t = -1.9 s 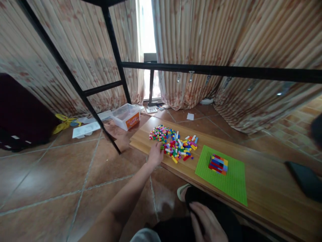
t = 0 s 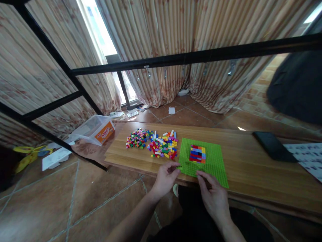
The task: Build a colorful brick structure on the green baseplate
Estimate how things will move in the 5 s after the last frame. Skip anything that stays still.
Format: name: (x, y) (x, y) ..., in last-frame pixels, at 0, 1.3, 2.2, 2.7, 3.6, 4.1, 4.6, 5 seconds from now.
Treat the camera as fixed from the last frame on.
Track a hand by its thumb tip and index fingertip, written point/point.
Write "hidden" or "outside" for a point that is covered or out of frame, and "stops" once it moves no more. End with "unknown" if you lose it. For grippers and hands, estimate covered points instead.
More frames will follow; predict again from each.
lime green brick: (180, 168) (204, 160) stops
left hand: (180, 170)/(181, 165) (197, 169)/(201, 160) stops
right hand: (199, 177)/(196, 172) (206, 161)/(203, 158) (204, 156)/(205, 159) (203, 155)/(205, 160) (207, 157)/(204, 161) (206, 158)/(204, 161) stops

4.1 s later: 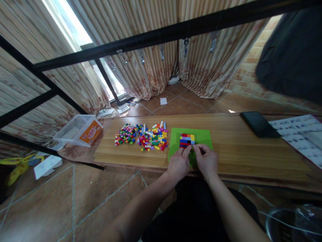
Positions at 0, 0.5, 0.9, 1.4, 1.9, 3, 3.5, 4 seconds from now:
left hand: (187, 158)/(192, 146) (187, 157)/(191, 146) (186, 157)/(191, 146) (165, 162)/(167, 151) (149, 151)/(152, 145) (157, 129)/(158, 128) (166, 126)/(167, 124) (162, 136)/(163, 132)
right hand: (194, 145)/(193, 148) (194, 145)/(193, 147) (193, 145)/(193, 147) (203, 143)/(198, 144) (197, 147)/(196, 147) stops

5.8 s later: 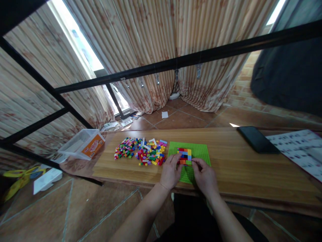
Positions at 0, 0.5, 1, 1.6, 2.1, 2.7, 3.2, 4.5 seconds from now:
left hand: (180, 164)/(183, 154) (181, 164)/(182, 154) (181, 165)/(183, 155) (181, 160)/(177, 153) (175, 160)/(177, 154) (157, 164)/(158, 161) (157, 163)/(158, 161) (179, 157)/(179, 154)
right hand: (193, 162)/(191, 161) (193, 161)/(191, 161) (185, 160)/(192, 159) (185, 159)/(193, 159) (186, 163)/(194, 159) (187, 164)/(193, 159) (190, 166)/(193, 159) (190, 165)/(193, 159)

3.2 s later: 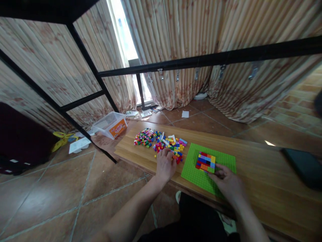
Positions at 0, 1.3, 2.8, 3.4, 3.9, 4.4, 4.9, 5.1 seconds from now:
small purple brick: hidden hidden hidden hidden (166, 157) (166, 159) (199, 158) (203, 157)
left hand: (174, 159)/(175, 157) (199, 160)/(199, 157) (176, 164)/(180, 162) (166, 162)/(168, 155) (166, 160)/(167, 158) (167, 160)/(170, 157) (196, 160)/(199, 159) (200, 160)/(203, 158)
right hand: (209, 172)/(213, 166) (209, 171)/(212, 166) (224, 172)/(223, 168) (221, 171)/(221, 170) (220, 171)/(219, 170) (219, 170)/(218, 169) (219, 169)/(216, 168) (219, 169)/(216, 167)

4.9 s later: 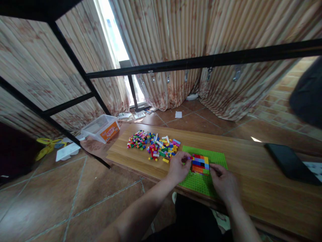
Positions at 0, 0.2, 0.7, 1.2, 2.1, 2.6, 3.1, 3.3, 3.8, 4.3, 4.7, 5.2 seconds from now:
small purple brick: (192, 158) (196, 157) (201, 158) (199, 156) (200, 169) (174, 179) (160, 163) hidden hidden hidden hidden (188, 149)
pale gray-blue brick: hidden hidden hidden hidden hidden hidden hidden hidden hidden (159, 144) (194, 154) (203, 153)
left hand: (189, 160)/(192, 159) (193, 159)/(196, 158) (198, 160)/(201, 159) (197, 157)/(200, 157) (202, 173)/(205, 169) (174, 181)/(176, 178) (161, 163)/(163, 161) (162, 162)/(165, 160) (149, 143)/(150, 136) (160, 148)/(160, 140) (193, 152)/(195, 152) (188, 151)/(192, 148)
right hand: (211, 168)/(208, 166) (211, 167)/(208, 165) (211, 167)/(207, 165) (211, 166)/(208, 164) (203, 170)/(200, 169) (183, 176)/(183, 177) (165, 158)/(165, 157) (165, 157)/(165, 154) (173, 172)/(171, 170) (181, 172)/(178, 169) (193, 156)/(190, 151) (205, 155)/(201, 152)

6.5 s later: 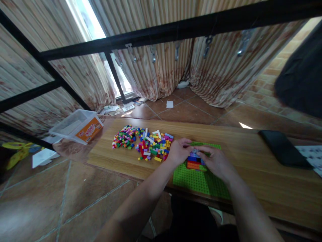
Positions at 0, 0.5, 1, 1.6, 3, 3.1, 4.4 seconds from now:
left hand: (193, 149)/(193, 144) (192, 149)/(194, 144) (192, 150)/(194, 146) (193, 148)/(196, 149) (161, 142)/(165, 140) (157, 144)/(161, 141) (165, 142)/(169, 137)
right hand: (197, 152)/(191, 149) (197, 152)/(192, 149) (198, 149)/(193, 150) (198, 149)/(194, 150) (208, 147)/(204, 148) stops

